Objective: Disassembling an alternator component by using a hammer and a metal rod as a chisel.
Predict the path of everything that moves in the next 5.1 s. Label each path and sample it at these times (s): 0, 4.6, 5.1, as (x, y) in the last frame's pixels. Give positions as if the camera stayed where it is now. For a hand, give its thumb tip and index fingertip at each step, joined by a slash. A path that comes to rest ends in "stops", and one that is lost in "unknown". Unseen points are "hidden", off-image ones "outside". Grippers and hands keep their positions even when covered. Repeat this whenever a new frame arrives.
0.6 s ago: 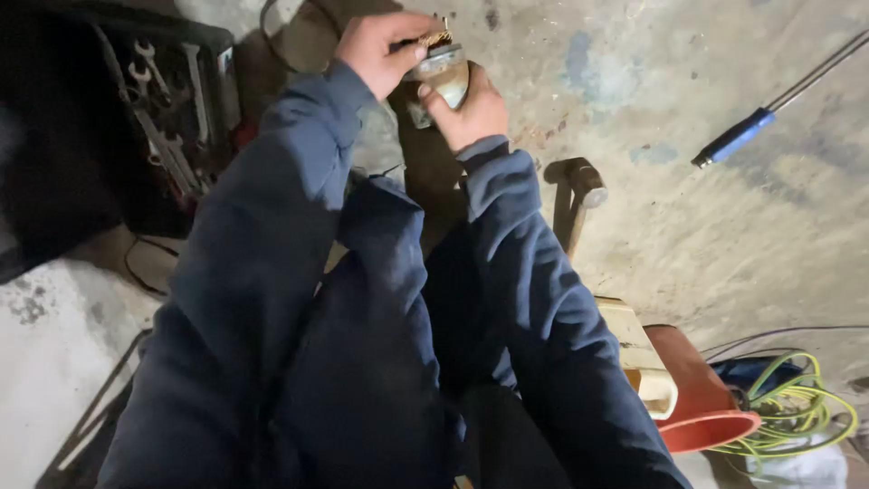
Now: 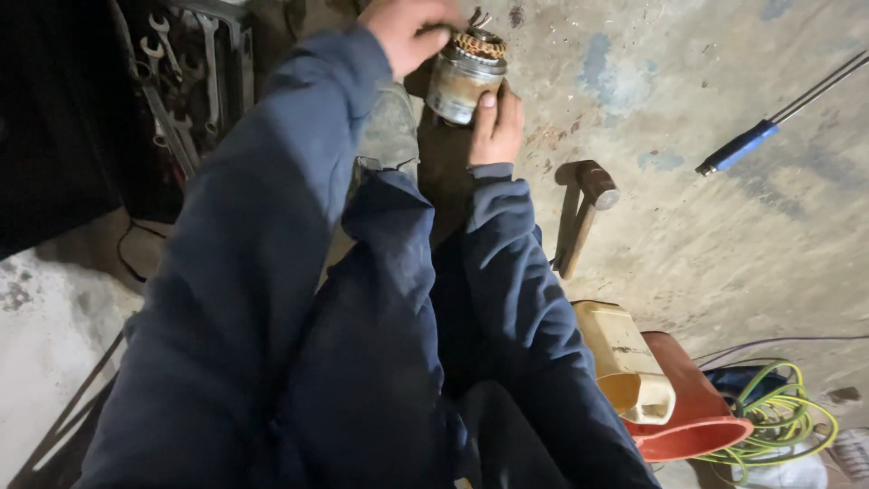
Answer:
cylindrical metal alternator component with copper windings: (466, 77) (413, 60) hidden
dark metal rod (chisel): hidden (502, 98) (469, 61)
left hand: (450, 30)/(464, 6) (409, 74)/(385, 40) unknown
right hand: (489, 95)/(501, 77) (500, 106)/(517, 83) (466, 75)/(490, 35)

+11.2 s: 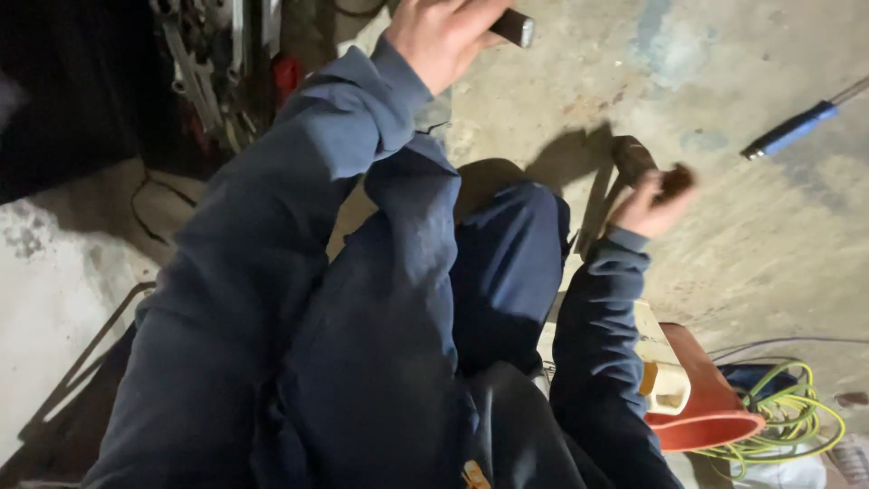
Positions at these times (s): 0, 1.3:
club hammer with wooden handle: (631, 168) (572, 69)
right hand: (651, 172)/(683, 163) (538, 144)/(559, 129)

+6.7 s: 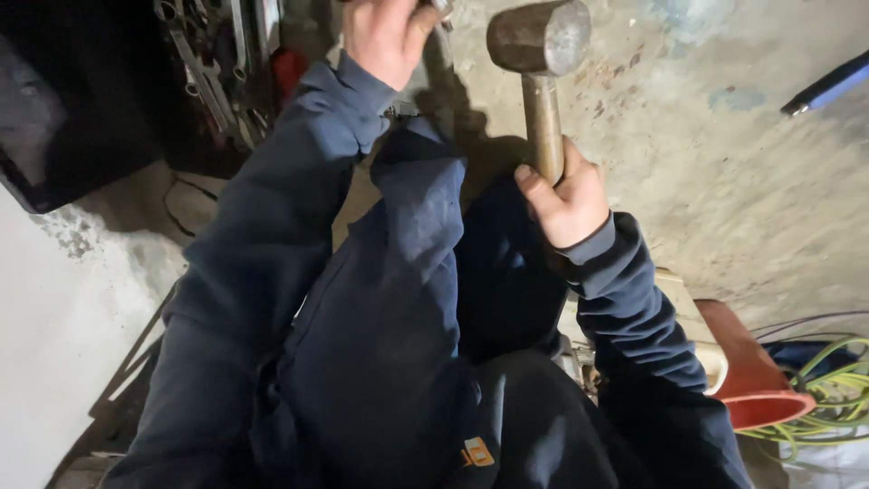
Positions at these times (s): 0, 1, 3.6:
dark metal rod (chisel): (439, 7) outside hidden
club hammer with wooden handle: (540, 84) (505, 74) (545, 176)
left hand: (435, 11)/outside (429, 4)/outside outside
right hand: (521, 169)/(534, 165) (492, 143)/(506, 151) (534, 210)/(525, 217)

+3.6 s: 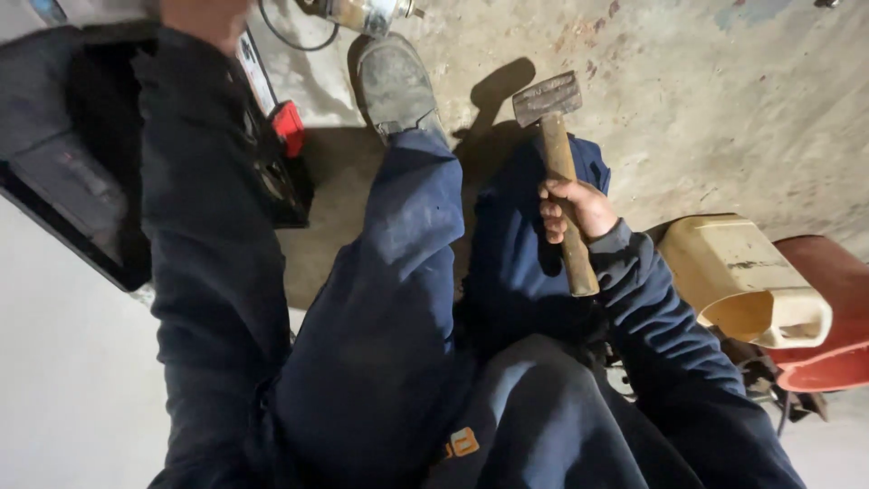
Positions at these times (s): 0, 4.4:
club hammer with wooden handle: (557, 147) (567, 122)
left hand: (301, 7)/outside outside
right hand: (554, 186)/(547, 195) (573, 153)/(561, 168)

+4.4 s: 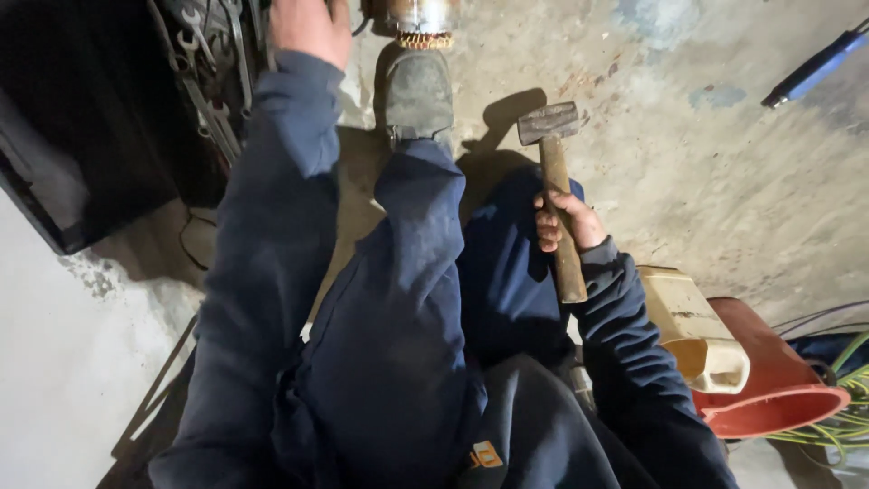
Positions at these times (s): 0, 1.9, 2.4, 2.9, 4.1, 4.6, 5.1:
cylindrical metal alternator component with copper windings: (422, 18) (422, 18) outside outside hidden (437, 5) (431, 2)
club hammer with wooden handle: (554, 166) (567, 150) (565, 148) (568, 149) (565, 148) (562, 149) (550, 140)
right hand: (557, 193)/(543, 205) (571, 178)/(556, 188) (571, 176)/(555, 185) (571, 175)/(557, 187) (569, 176)/(556, 189) (567, 176)/(554, 188) (554, 166)/(540, 186)

